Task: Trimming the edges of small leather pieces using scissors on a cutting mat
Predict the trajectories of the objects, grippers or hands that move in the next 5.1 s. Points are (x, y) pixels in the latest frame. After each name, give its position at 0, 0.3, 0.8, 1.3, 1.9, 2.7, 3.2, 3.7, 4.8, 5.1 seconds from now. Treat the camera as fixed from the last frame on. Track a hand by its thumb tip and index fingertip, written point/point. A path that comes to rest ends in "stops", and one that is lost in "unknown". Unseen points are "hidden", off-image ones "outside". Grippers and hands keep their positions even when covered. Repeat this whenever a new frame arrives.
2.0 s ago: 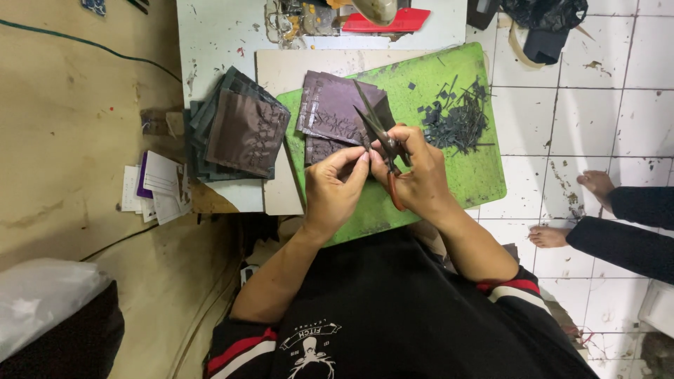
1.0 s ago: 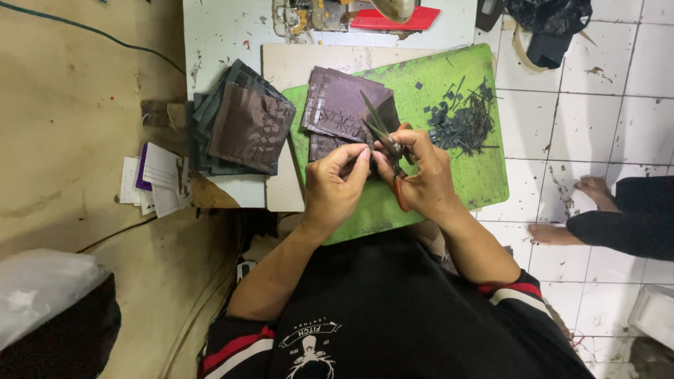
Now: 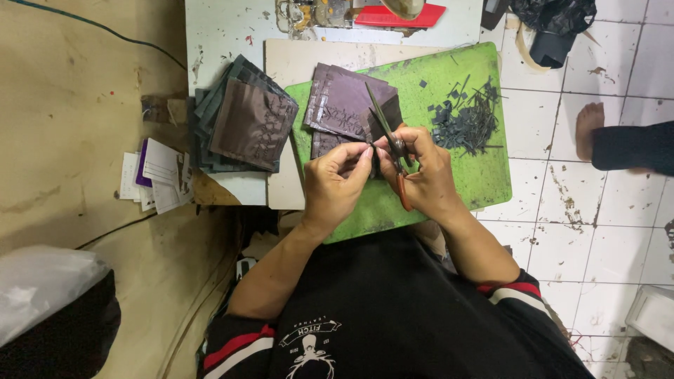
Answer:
orange-handled scissors: (396, 147) (397, 148) (398, 148) (397, 148) (394, 150) (400, 142) (393, 152) (409, 133) (400, 141) (393, 143)
right hand: (381, 152)/(387, 143) (383, 154)/(388, 144) (384, 153)/(391, 144) (382, 155)/(388, 145) (381, 154)/(388, 144) (381, 148)/(393, 137) (382, 152)/(391, 145) (381, 146)/(397, 132) (375, 150)/(390, 138) (373, 148)/(393, 137)

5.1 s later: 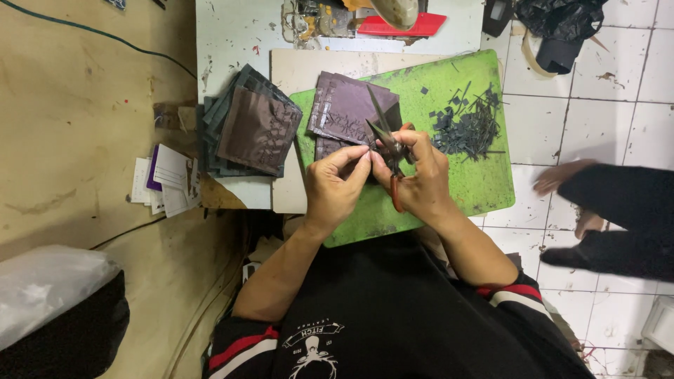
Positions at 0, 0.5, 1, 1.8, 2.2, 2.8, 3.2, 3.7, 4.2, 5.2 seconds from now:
orange-handled scissors: (393, 148) (391, 149) (389, 153) (394, 146) (399, 139) (397, 139) (388, 142) (383, 139) (388, 128) (379, 216)
purple-brown leather piece: (384, 131) (384, 129) (384, 128) (381, 130) (380, 129) (380, 130) (380, 131) (376, 133) (377, 129) (361, 113)
left hand: (366, 156)/(371, 147) (366, 158)/(370, 148) (367, 157)/(372, 149) (364, 156)/(368, 153) (362, 151)/(363, 144) (365, 151)/(365, 139) (363, 151)/(364, 141) (358, 142)/(361, 138) (359, 138)/(361, 135) (313, 117)/(319, 119)
right hand: (374, 153)/(393, 142) (375, 153)/(388, 144) (378, 155)/(390, 148) (376, 151)/(387, 142) (378, 145)/(389, 132) (378, 147)/(388, 136) (372, 144)/(387, 135) (370, 142)/(378, 134) (371, 137)/(379, 126) (410, 212)/(367, 230)

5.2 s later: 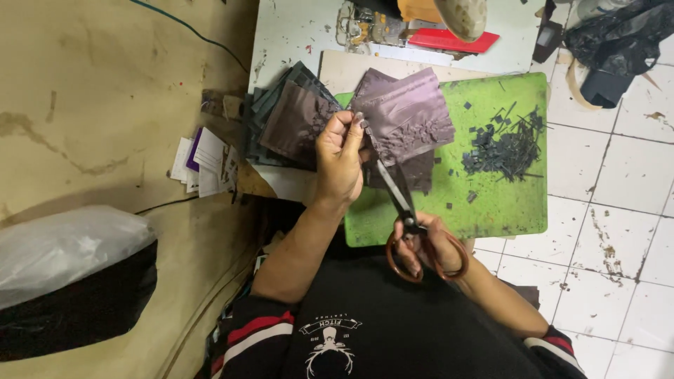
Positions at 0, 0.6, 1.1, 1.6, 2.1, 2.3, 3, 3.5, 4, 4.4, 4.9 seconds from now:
orange-handled scissors: (409, 221) (406, 213) (407, 212) (405, 210) (403, 211) (403, 211) (402, 205) stops
right hand: (441, 221)/(394, 233) (426, 210)/(390, 222) (426, 208)/(390, 223) (424, 207)/(391, 224) (418, 209)/(390, 223) (417, 210)/(389, 223) (429, 200)/(388, 218) (425, 197)/(387, 216) stops

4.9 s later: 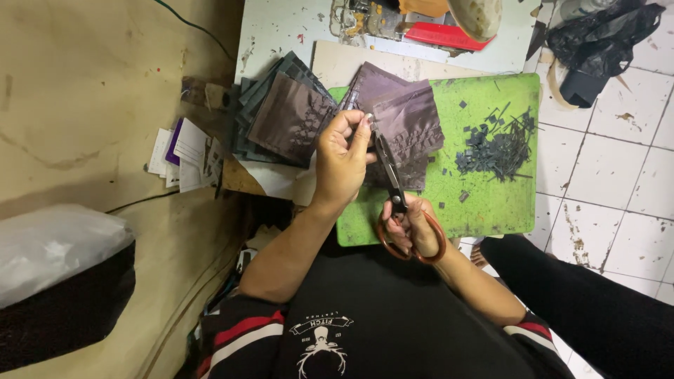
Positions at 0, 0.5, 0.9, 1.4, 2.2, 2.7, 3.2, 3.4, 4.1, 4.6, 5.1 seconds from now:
orange-handled scissors: (397, 201) (396, 204) (397, 201) (406, 203) (398, 205) (399, 207) (416, 199) (437, 174) (422, 147) (422, 144) (416, 139)
purple-brown leather piece: (405, 124) (409, 126) (408, 123) (407, 123) (418, 128) (419, 129) (400, 137) (405, 138) (401, 135) (402, 133) (397, 130)
left hand: (362, 119)/(368, 122) (365, 119)/(371, 122) (363, 120)/(369, 122) (363, 119)/(369, 121) (372, 124)/(378, 124) (370, 126)/(375, 127) (370, 131)/(373, 132) (378, 136)/(381, 138) (383, 151)/(379, 141) (386, 153)/(377, 138) (379, 150)/(371, 140)
right hand: (418, 196)/(381, 215) (415, 201)/(381, 215) (413, 199)/(382, 216) (436, 200)/(391, 219) (424, 202)/(382, 220) (422, 208)/(383, 222) (416, 210)/(398, 212) (398, 179)/(410, 171) (395, 154)/(407, 144) (397, 149)/(405, 141) (395, 147)/(403, 138)

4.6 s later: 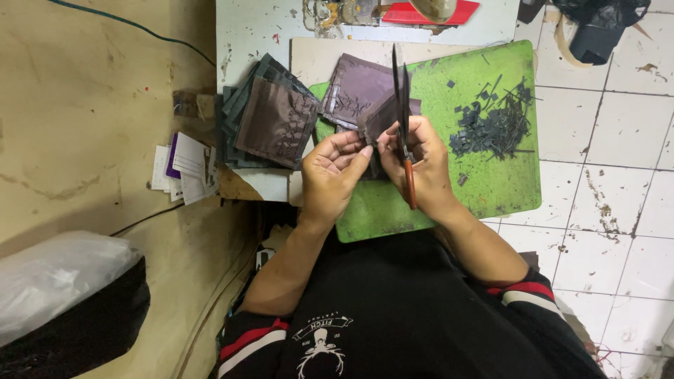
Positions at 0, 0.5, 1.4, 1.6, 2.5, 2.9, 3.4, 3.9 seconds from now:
orange-handled scissors: (404, 134) (398, 129) (403, 141) (407, 138) (392, 135) (394, 124) (387, 128) (407, 124)
purple-brown leather piece: (383, 124) (379, 122) (382, 127) (384, 125) (401, 119) (400, 118) (403, 114) (394, 119)
left hand: (371, 146)/(360, 132) (365, 144)/(356, 135) (353, 157)/(349, 140) (357, 152)/(355, 136) (374, 142)/(370, 133) (373, 139)/(372, 133) (371, 135)/(370, 128) (364, 127)/(366, 124)
right hand: (380, 142)/(387, 133) (377, 140)/(384, 130) (380, 151)/(386, 139) (385, 143)/(391, 132) (383, 137)/(386, 130) (385, 141)/(387, 125) (376, 132)/(387, 119) (382, 132)/(397, 117)

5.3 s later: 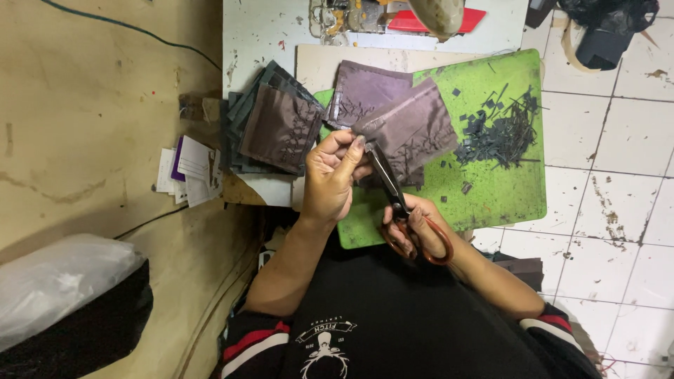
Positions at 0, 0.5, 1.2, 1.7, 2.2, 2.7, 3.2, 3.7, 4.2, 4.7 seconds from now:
orange-handled scissors: (398, 207) (399, 206) (401, 204) (402, 205) (399, 203) (400, 199) (400, 198) (420, 184) (427, 172) (423, 184)
purple-brown leather piece: (411, 130) (410, 126) (411, 128) (404, 132) (409, 132) (409, 135) (404, 137) (393, 141) stops
left hand: (359, 140)/(363, 139) (359, 140)/(362, 139) (360, 140)/(363, 140) (361, 142)/(365, 144) (363, 142)/(368, 144) (365, 143)/(370, 143) (366, 143)/(370, 144) (355, 146)/(355, 135) (353, 145)/(351, 133) (359, 146)/(349, 128)
right hand: (416, 207)/(383, 220) (420, 204)/(388, 221) (419, 206)/(391, 221) (432, 199)/(391, 223) (420, 200)/(388, 220) (425, 194)/(386, 216) (421, 198)/(390, 216) (446, 176)/(406, 199) (447, 165)/(408, 184) (444, 179)/(406, 198)

